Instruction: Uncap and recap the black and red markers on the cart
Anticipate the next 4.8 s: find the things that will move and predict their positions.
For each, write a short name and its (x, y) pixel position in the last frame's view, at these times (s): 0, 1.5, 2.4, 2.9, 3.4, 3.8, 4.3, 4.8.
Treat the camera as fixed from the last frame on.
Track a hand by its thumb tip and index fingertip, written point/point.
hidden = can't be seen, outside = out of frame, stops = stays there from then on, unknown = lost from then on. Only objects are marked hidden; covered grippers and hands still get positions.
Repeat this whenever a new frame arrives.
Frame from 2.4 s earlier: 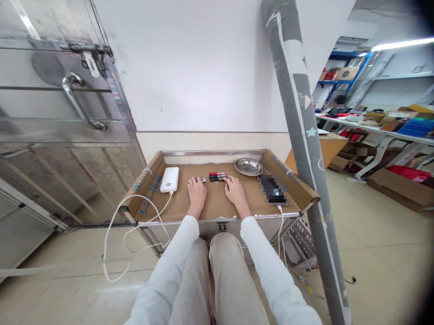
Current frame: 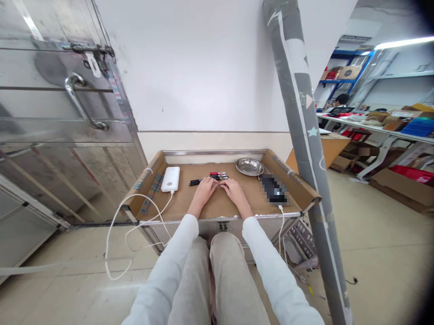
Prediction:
black marker: (218, 182) (200, 182) (196, 185) stops
left hand: (216, 185)/(218, 183) (199, 184)/(199, 182) (215, 182)/(217, 182) (216, 181)/(218, 182) (215, 181)/(216, 181) (215, 182)/(218, 182) stops
right hand: (222, 186)/(220, 185) (223, 184)/(219, 176) (227, 181)/(225, 179) (225, 182)/(223, 182) stops

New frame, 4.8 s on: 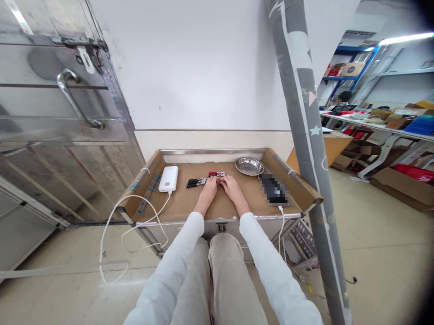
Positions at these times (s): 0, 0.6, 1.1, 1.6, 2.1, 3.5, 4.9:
black marker: (218, 180) (221, 178) (221, 180) (214, 178) (199, 184) (195, 190) (195, 190)
left hand: (216, 182)/(220, 181) (219, 181)/(221, 174) (220, 183)/(220, 180) (215, 180)/(216, 177) (198, 187)/(201, 185) (217, 183)/(220, 184) (216, 182)/(217, 180)
right hand: (222, 182)/(219, 182) (227, 179)/(223, 179) (229, 178)/(224, 179) (222, 182)/(221, 169) (224, 182)/(222, 176) (223, 183)/(222, 184) (222, 186)/(217, 175)

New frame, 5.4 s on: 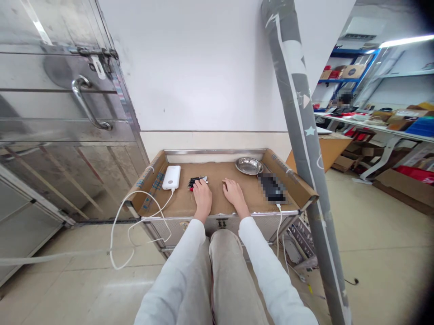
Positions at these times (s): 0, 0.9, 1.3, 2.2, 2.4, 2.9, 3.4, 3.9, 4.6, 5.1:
red marker: (196, 188) (197, 187) (197, 187) (218, 182) (219, 180) (218, 175) (212, 174) (220, 180) stops
left hand: (203, 186)/(203, 184) (218, 187)/(221, 188) (218, 187)/(221, 188) (217, 186)/(219, 183) (219, 183)/(219, 179) (218, 176)/(218, 173) (210, 173)/(211, 171) (218, 179)/(220, 179) (217, 180)/(215, 179) (209, 181)/(210, 180)

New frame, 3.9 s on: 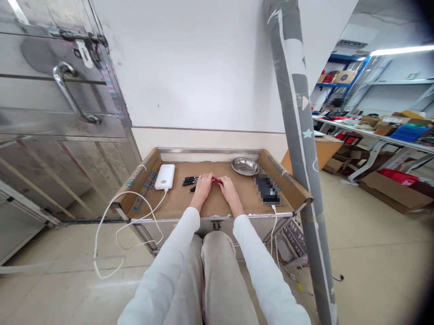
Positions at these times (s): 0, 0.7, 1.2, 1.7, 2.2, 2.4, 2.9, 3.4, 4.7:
black marker: (193, 189) (193, 189) (196, 188) (213, 182) (213, 179) (211, 177) (207, 175) (216, 183) (215, 181)
left hand: (213, 180)/(215, 180) (212, 181)/(210, 180) (204, 182)/(205, 180) (211, 186)/(211, 184) (213, 179)/(212, 175) (211, 177)/(209, 173) (205, 176)/(205, 172) (215, 186)/(215, 184) (211, 184)/(210, 183)

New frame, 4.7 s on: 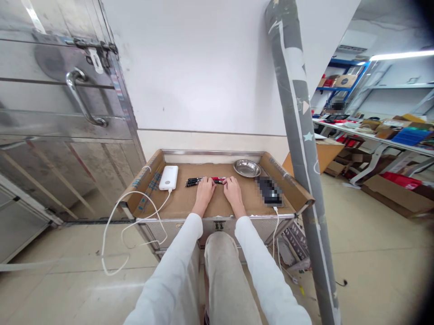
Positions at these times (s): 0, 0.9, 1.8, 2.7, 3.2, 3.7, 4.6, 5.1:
black marker: (193, 184) (198, 182) (216, 181) (211, 177) (219, 183) stops
left hand: (214, 185)/(213, 184) (199, 183)/(200, 181) (219, 183)/(217, 180) (208, 176)/(208, 172) (219, 187)/(220, 186) (213, 184)/(216, 183) (214, 184)/(214, 185) (199, 184)/(200, 180)

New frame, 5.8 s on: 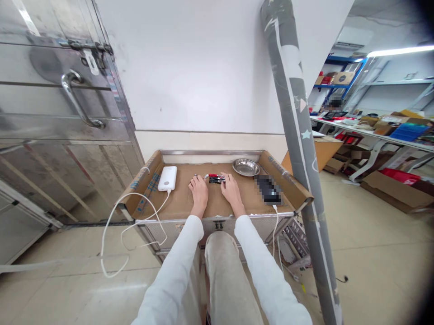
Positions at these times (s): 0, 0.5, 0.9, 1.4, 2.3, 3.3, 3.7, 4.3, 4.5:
black marker: (203, 179) (215, 179) (211, 177) (217, 180) (217, 183) stops
left hand: (204, 179)/(203, 180) (218, 181)/(215, 176) (211, 178)/(210, 172) (216, 180)/(216, 178) (214, 185)/(217, 185) (213, 186)/(215, 186) (207, 182)/(209, 180) (198, 183)/(199, 180) (199, 183)/(203, 176)
right hand: (224, 182)/(221, 173) (220, 183)/(216, 178) (220, 183)/(216, 178) (225, 179)/(221, 177) (220, 184)/(216, 183) (222, 186)/(216, 186) (223, 185)/(217, 185) (223, 185)/(218, 186) (224, 184)/(217, 179)

